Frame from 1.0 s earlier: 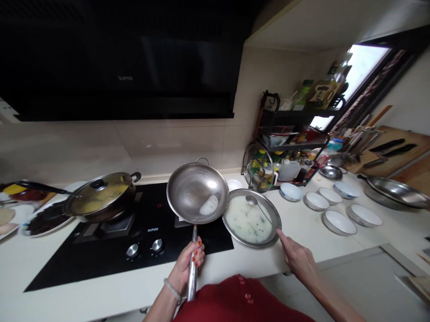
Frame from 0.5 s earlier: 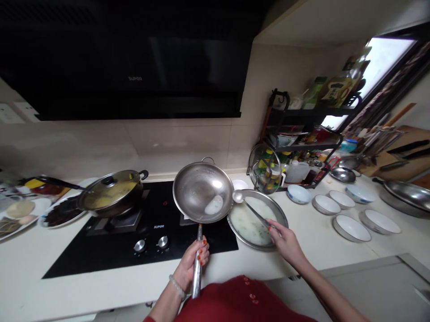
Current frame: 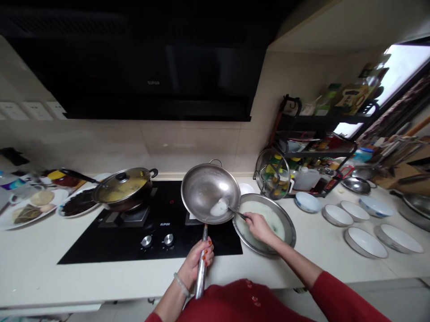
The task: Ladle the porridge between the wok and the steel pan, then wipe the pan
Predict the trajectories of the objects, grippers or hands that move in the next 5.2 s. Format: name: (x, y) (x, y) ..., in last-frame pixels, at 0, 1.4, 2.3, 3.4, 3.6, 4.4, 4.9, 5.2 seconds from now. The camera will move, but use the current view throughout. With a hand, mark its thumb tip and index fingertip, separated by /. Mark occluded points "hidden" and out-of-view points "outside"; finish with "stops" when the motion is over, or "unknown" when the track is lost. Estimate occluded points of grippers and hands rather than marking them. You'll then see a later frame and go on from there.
steel wok with long handle: (210, 193) (210, 195) (240, 188) (253, 187) (251, 186) (247, 188) (250, 190) (250, 189)
metal ladle: (233, 211) (282, 231) (280, 214) (265, 225) (276, 223) (279, 225) (277, 225) (266, 214)
left hand: (211, 242)/(208, 243) (209, 243)/(206, 242) (233, 255)/(225, 252) (243, 251)/(234, 248) (241, 250)/(233, 247) (236, 250)/(229, 248) (238, 254)/(231, 250) (240, 252)/(232, 249)
right hand: (247, 219)/(241, 217) (313, 270)/(293, 250) (299, 241)/(287, 228) (290, 250)/(282, 242) (297, 246)/(288, 239) (302, 249)/(292, 242) (301, 249)/(289, 241) (283, 234)/(275, 226)

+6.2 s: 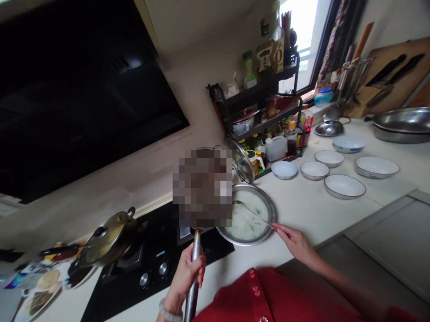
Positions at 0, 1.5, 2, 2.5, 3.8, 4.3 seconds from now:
steel wok with long handle: (203, 191) (200, 190) (203, 191) (202, 193) (173, 214) (174, 212)
metal ladle: (255, 215) (255, 217) (257, 217) hidden (245, 222) (257, 221)
left hand: (208, 256)/(201, 257) (206, 259)/(200, 259) (206, 259)/(200, 260) (205, 258)/(199, 260) (167, 261)/(165, 259) (160, 256)/(160, 256)

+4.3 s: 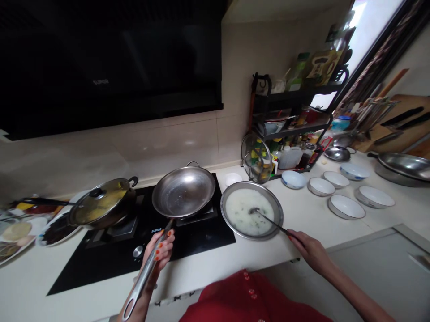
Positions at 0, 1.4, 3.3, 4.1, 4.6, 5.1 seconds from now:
metal ladle: (269, 220) (288, 217) (323, 208) (297, 194) (283, 199) (286, 191)
round steel pan of porridge: (252, 211) (258, 216) (306, 207) stops
beige cloth: hidden outside (407, 257) (406, 230) (378, 208) (348, 185)
left hand: (165, 232)/(166, 232) (248, 240)/(237, 227) (321, 246)/(315, 253) (310, 195)/(309, 191) (289, 196)/(284, 190) (296, 192)/(293, 182)
right hand: (291, 238)/(284, 233) (316, 226)/(307, 222) (419, 255)/(414, 259) (387, 228)/(379, 230) unknown

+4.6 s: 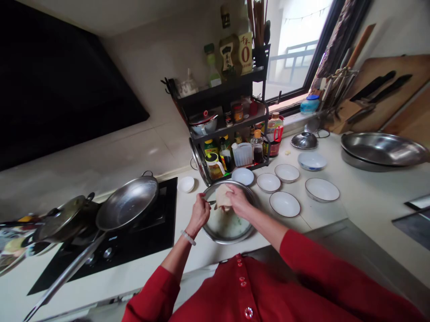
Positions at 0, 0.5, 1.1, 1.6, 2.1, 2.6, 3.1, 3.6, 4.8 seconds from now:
metal ladle: (214, 203) (213, 195) (216, 215) (230, 222) (242, 219) (247, 215) (235, 219) stops
beige cloth: (253, 216) (215, 196) (277, 214) (255, 225) (258, 198) (268, 205) (275, 200) (207, 256) hidden
left hand: (207, 202)/(207, 195) (210, 198)/(210, 188) (209, 219)/(208, 209) (225, 253)/(233, 247) (249, 253)/(252, 253) (270, 249)/(267, 248) (274, 249)/(269, 236) (205, 260)/(207, 263) unknown

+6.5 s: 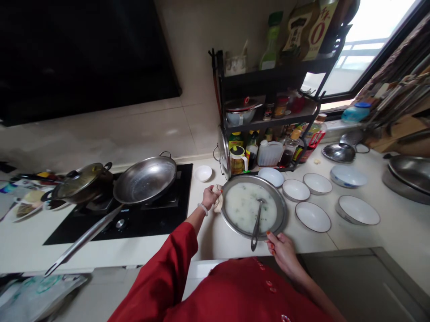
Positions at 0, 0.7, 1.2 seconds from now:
beige cloth: hidden (219, 197) (202, 216)

